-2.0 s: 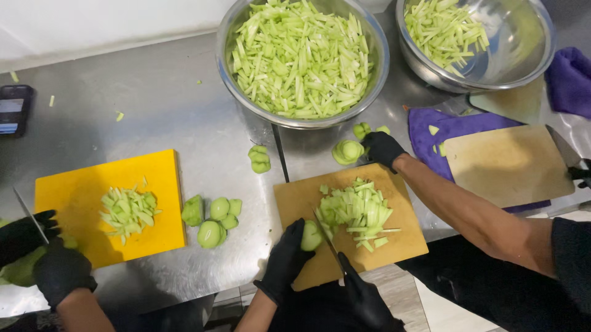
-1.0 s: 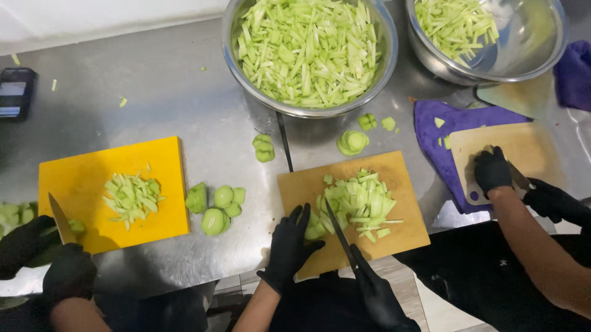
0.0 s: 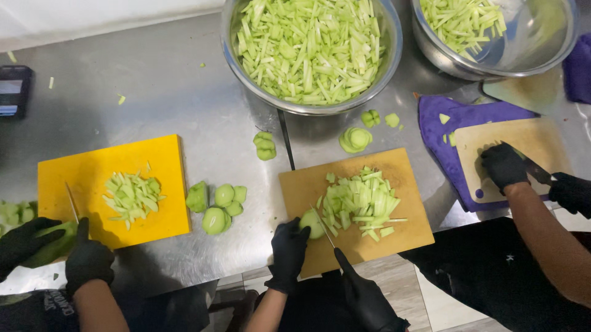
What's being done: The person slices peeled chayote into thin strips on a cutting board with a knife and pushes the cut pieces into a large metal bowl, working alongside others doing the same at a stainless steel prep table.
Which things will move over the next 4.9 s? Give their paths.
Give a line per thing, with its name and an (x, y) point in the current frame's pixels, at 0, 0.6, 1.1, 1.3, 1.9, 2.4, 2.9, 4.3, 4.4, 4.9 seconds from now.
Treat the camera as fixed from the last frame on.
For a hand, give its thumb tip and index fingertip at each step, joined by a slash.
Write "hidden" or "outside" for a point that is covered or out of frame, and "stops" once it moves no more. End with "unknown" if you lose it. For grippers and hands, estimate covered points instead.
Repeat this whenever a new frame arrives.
red-handled knife: (334, 247) (334, 253) (320, 252) (316, 244) (317, 251) (325, 256) (305, 247) (312, 250) (329, 240) (362, 232)
stack of chayote slices: (312, 223) (306, 227) (302, 225) (297, 218) (300, 225) (298, 228) (295, 226) (299, 222) (304, 221) hidden
left hand: (308, 229)/(299, 220) (303, 232)/(295, 222) (296, 231)/(290, 220) (292, 223)/(286, 213) (296, 229)/(290, 218) (295, 231)/(290, 221) (289, 229)/(285, 219) (293, 231)/(290, 223) (301, 229)/(294, 217) (309, 200)/(313, 188)
right hand: (343, 280)/(340, 248) (340, 267)/(337, 243) (329, 288)/(325, 253) (326, 278)/(322, 246) (329, 289)/(324, 252) (328, 267)/(328, 243) (310, 280)/(312, 250) (320, 253)/(315, 232) (337, 259)/(335, 239) (373, 262)/(372, 236)

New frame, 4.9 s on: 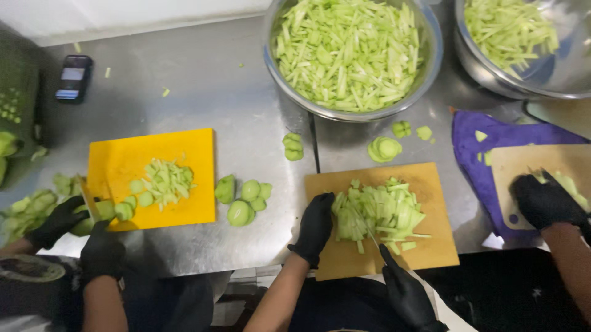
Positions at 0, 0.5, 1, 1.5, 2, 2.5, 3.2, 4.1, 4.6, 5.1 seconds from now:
red-handled knife: (377, 244) (383, 252) (348, 257) (353, 250) (354, 249) (343, 249) (341, 254) (328, 262) (318, 261) (315, 266)
stack of round chayote slices: (240, 213) (242, 209) (253, 211) (317, 243) (328, 237) (323, 236) (322, 236) (319, 236) (315, 235) (313, 236)
left hand: (328, 207)/(333, 196) (273, 215)/(237, 206) (265, 219)/(247, 198) (321, 251)/(315, 231) (341, 255)/(330, 220) (329, 251)/(320, 223) (315, 245)/(308, 230) (309, 248)/(302, 235) (302, 245)/(297, 234) (299, 249)/(295, 239)
right hand: (384, 274)/(386, 249) (389, 275)/(386, 251) (362, 280)/(354, 254) (364, 271)/(360, 249) (363, 273)/(361, 249) (352, 281)/(352, 253) (351, 284)/(350, 256) (339, 287)/(338, 260) (328, 287)/(327, 259) (321, 295)/(321, 267)

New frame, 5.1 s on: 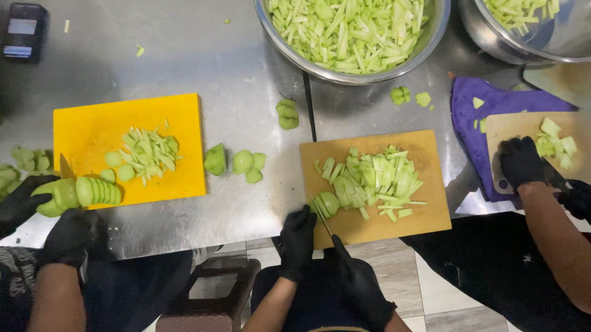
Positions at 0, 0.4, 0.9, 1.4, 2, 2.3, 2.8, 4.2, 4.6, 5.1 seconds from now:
wooden cutting board: (375, 188) (375, 188) (375, 188) (375, 188) (375, 188) (369, 187) (367, 196) (324, 147) outside outside
red-handled knife: (331, 234) (334, 231) (329, 233) (320, 227) (378, 237) (443, 202) (447, 194) hidden (431, 96) (494, 43)
pile of chayote strips: (374, 180) (374, 180) (374, 180) (374, 180) (374, 180) (363, 179) (360, 186) (319, 137) outside outside
stack of round chayote slices: (324, 205) (322, 204) (323, 202) (320, 198) (328, 201) (340, 200) (350, 201) (281, 112) outside hidden
left hand: (314, 217)/(308, 208) (310, 215)/(306, 207) (309, 215)/(303, 208) (307, 211)/(302, 207) (310, 224)/(307, 213) (338, 241)/(330, 237) (166, 190)/(133, 170) (371, 119)/(362, 107) outside outside
right hand: (339, 263)/(337, 235) (343, 260)/(342, 232) (340, 268)/(336, 234) (330, 256)/(329, 228) (386, 271)/(396, 250) (447, 229)/(463, 219) (458, 208)/(462, 202) (537, 117)/(530, 109) (562, 89)/(572, 71) outside

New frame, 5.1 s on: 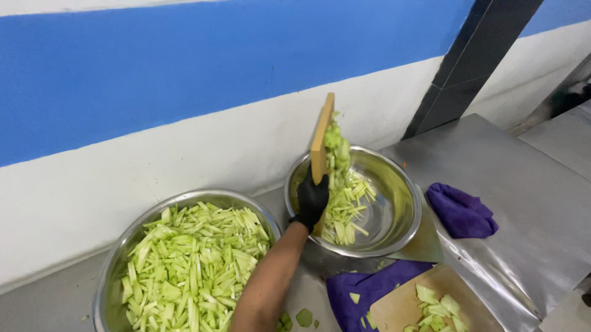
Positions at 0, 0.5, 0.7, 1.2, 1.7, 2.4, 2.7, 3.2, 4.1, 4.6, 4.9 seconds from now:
wooden cutting board: (321, 157) (337, 172) (333, 174) (324, 174) (326, 174) (317, 185) (277, 199) (264, 231) outside outside outside
red-handled knife: outside (335, 283) (345, 257) (334, 219) (340, 160) (352, 238) (359, 252) (345, 253) outside outside outside
pile of chayote strips: (338, 171) (355, 209) stops
left hand: (327, 176)/(317, 162) (337, 178)/(328, 158) (327, 170)/(325, 158) (320, 171)/(320, 162) (331, 168)/(325, 161) (306, 180)/(307, 182) (242, 232)/(246, 216) (220, 287)/(221, 261) outside outside outside
right hand: (410, 290)/(410, 279) (400, 298)/(397, 287) (352, 267)/(350, 256) (338, 227)/(334, 227) (343, 172)/(340, 178) (354, 246)/(354, 251) (359, 272)/(356, 265) (342, 256)/(344, 246) outside outside outside

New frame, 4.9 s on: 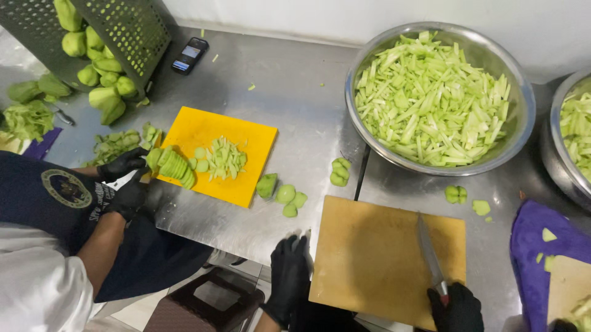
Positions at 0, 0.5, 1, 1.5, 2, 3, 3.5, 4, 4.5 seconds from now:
red-handled knife: (433, 263) (417, 241) (418, 259) stops
bunch of small chayote slices: (290, 198) (294, 197) (276, 208) (265, 204) (275, 219) (261, 230) (254, 235) (312, 247) (304, 263)
stack of chayote end pieces: (267, 185) (267, 185) (267, 185) (267, 185) (267, 185) (259, 188) (300, 198) (444, 251) (483, 231)
left hand: (300, 259)/(297, 238) (293, 220)/(295, 186) (281, 221)/(279, 193) (268, 209)/(274, 199) (206, 179)/(212, 162) (165, 158)/(194, 163) (249, 207)/(256, 202) (320, 243)/(324, 235) (309, 254)/(314, 245)
right hand: (431, 293)/(448, 287) (396, 264)/(413, 249) (292, 204)/(292, 201) (298, 210)/(302, 202) (281, 229)/(279, 214) (258, 195)/(253, 181) (294, 199)/(297, 181) (466, 250)/(459, 237) (472, 230)/(495, 217)

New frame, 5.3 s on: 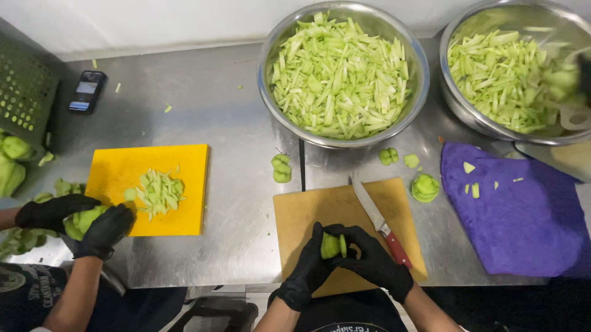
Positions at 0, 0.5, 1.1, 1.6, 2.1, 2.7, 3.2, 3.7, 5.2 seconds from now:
red-handled knife: (380, 224) (380, 224) (380, 224) (380, 224) (380, 224) (380, 224) (380, 224) (380, 224) (355, 250)
bunch of small chayote slices: (332, 245) (320, 250) (324, 249) (313, 243) (321, 251) (323, 266) (333, 281) (331, 255) (336, 235)
left hand: (315, 225)/(340, 227) (315, 236)/(331, 223) (327, 252)/(335, 231) (323, 248)/(320, 224) (329, 261)/(331, 233) (332, 277)/(337, 256) (326, 268)/(334, 259) (336, 269)/(344, 257) (337, 246)/(331, 229)
right hand: (336, 265)/(332, 231) (320, 270)/(316, 239) (333, 267)/(324, 231) (341, 260)/(340, 232) (328, 276)/(319, 239) (330, 288)/(315, 261) (332, 286)/(319, 260) (328, 281)/(316, 251) (364, 287)/(365, 254)

